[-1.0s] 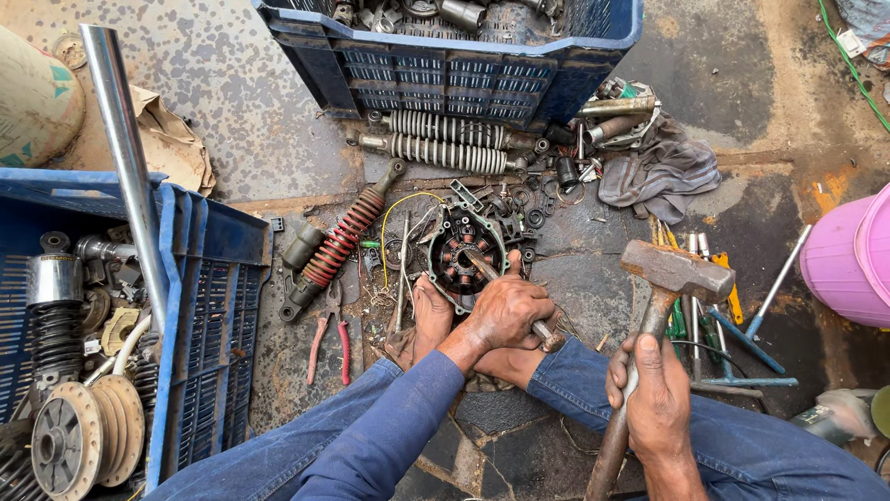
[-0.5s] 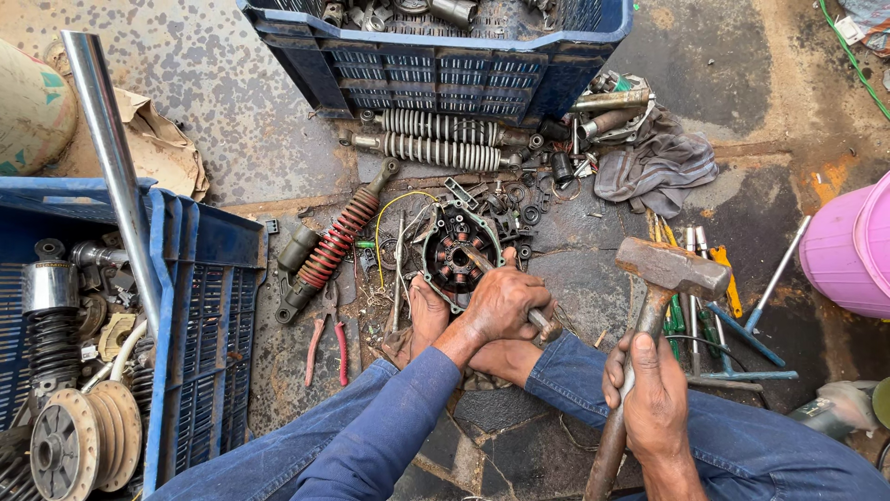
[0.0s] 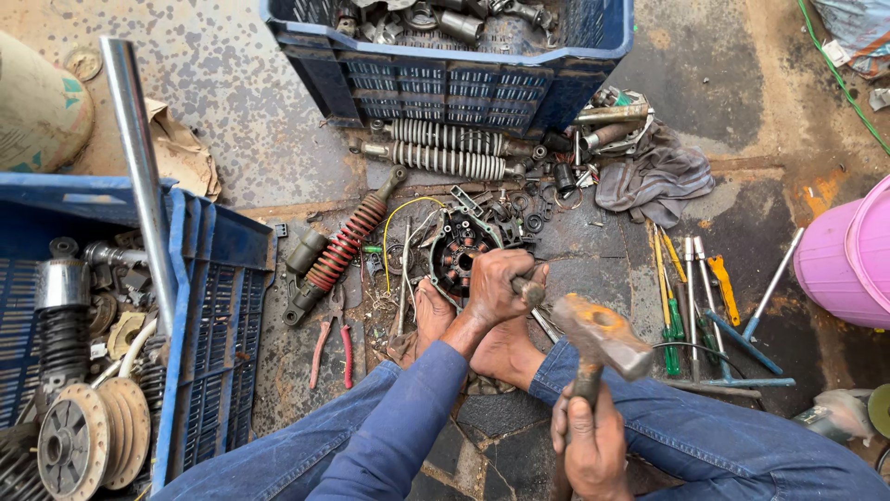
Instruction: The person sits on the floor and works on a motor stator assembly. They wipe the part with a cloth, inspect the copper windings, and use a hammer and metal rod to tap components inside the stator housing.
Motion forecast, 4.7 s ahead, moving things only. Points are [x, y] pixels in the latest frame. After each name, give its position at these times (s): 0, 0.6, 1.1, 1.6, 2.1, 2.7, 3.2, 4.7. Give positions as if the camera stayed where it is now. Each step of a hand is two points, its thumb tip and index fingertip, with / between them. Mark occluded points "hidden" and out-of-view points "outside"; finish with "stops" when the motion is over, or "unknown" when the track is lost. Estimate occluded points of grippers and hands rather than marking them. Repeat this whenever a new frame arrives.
sledge hammer with metal handle: [588, 376] [593, 356] [572, 375] [591, 370] [588, 370] [580, 372] [582, 370] [588, 371]
metal chisel rod: [506, 281] [505, 266] [501, 260] [438, 237] [426, 242] [425, 241] [418, 248] [478, 265]
left hand: [547, 271]/[520, 282] [538, 270]/[521, 266] [534, 264]/[519, 258] [464, 233]/[444, 221] [453, 263]/[407, 205] [430, 266]/[418, 224] [429, 268]/[414, 230] [518, 256]/[487, 268]
right hand: [579, 397]/[566, 390] [594, 381]/[574, 378] [554, 389]/[545, 388] [594, 386]/[567, 396] [592, 384]/[563, 397] [585, 381]/[556, 397] [587, 379]/[557, 394] [594, 381]/[565, 395]

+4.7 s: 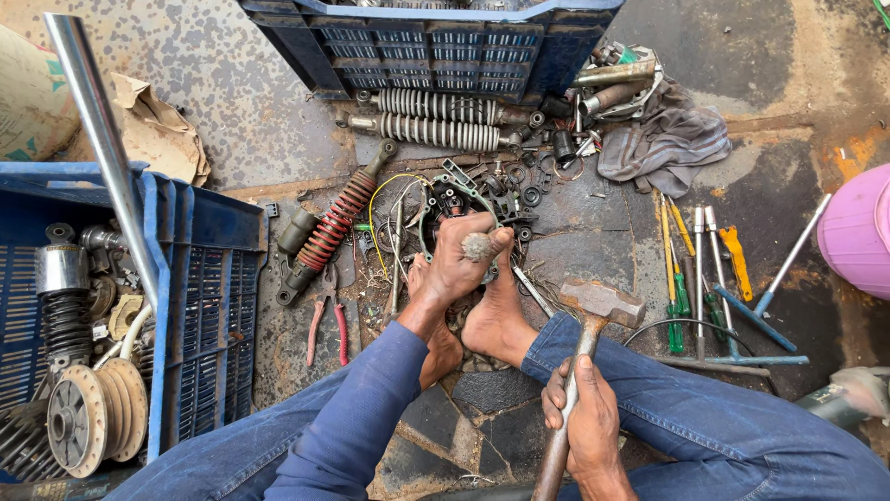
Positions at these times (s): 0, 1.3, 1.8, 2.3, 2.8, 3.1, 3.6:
sledge hammer with metal handle: [584, 348] [591, 345] [603, 360] [605, 349] [604, 339] stops
metal chisel rod: [469, 242] [483, 235] [510, 274] [517, 280] [514, 266] [519, 260] [522, 263]
left hand: [509, 232]/[479, 245] [523, 228]/[498, 240] [557, 288]/[535, 283] [564, 290]/[535, 286] [559, 270]/[532, 268] [547, 277]/[544, 260] [548, 275]/[543, 267]
right hand: [589, 358]/[560, 372] [594, 356]/[565, 368] [593, 375]/[576, 371] [595, 362]/[579, 361] [596, 353]/[581, 356] [593, 351]/[579, 354] [597, 346]/[582, 352]

